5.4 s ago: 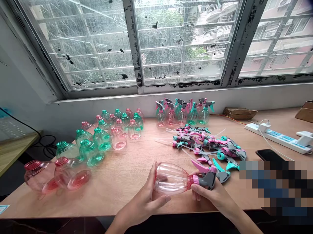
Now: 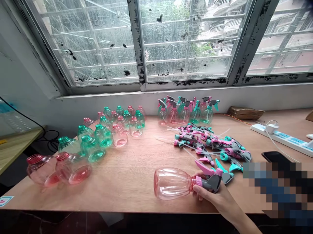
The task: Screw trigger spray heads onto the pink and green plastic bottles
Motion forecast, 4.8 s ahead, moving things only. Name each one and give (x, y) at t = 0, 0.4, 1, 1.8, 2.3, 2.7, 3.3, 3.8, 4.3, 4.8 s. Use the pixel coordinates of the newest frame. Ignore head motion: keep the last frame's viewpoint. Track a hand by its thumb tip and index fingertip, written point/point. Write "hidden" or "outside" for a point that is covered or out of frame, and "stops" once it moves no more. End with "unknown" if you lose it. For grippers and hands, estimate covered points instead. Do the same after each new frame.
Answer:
pink spray bottle with pink and grey trigger head: (180, 183) (180, 182) (182, 177) (181, 178) (182, 179) (182, 180) stops

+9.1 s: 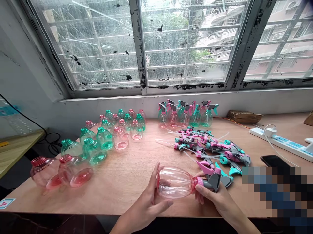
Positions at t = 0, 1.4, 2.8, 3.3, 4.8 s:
left hand: (171, 203)/(158, 163) (169, 194)/(158, 163) (170, 199)/(159, 164) stops

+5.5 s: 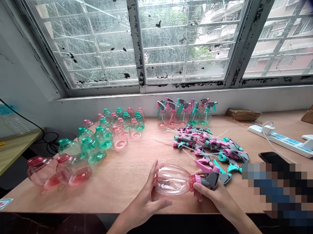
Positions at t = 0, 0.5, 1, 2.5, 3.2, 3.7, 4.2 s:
pink spray bottle with pink and grey trigger head: (181, 180) (182, 180) (181, 181) (183, 183) (183, 184) (184, 189) (182, 195)
left hand: (170, 200)/(156, 161) (170, 201)/(156, 161) (169, 199)/(157, 162) (169, 202)/(159, 163) (171, 208)/(156, 165) (158, 196)/(163, 177) (165, 211)/(157, 168)
right hand: (194, 182)/(191, 178) (194, 182)/(192, 178) (194, 183)/(192, 179) (197, 183)/(195, 181) (198, 182)/(197, 181) (199, 185)/(198, 187) (195, 207)/(196, 196)

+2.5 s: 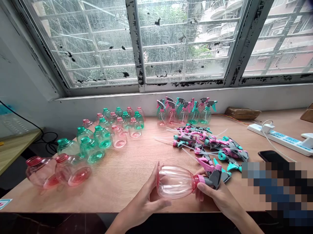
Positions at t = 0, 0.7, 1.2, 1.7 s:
pink spray bottle with pink and grey trigger head: (183, 182) (183, 183) (184, 188) (182, 194)
left hand: (168, 201)/(159, 162) (171, 208)/(156, 164) (158, 195)/(163, 176) (165, 211)/(156, 167)
right hand: (197, 182)/(195, 180) (198, 181)/(197, 180) (199, 184)/(198, 186) (195, 206)/(195, 195)

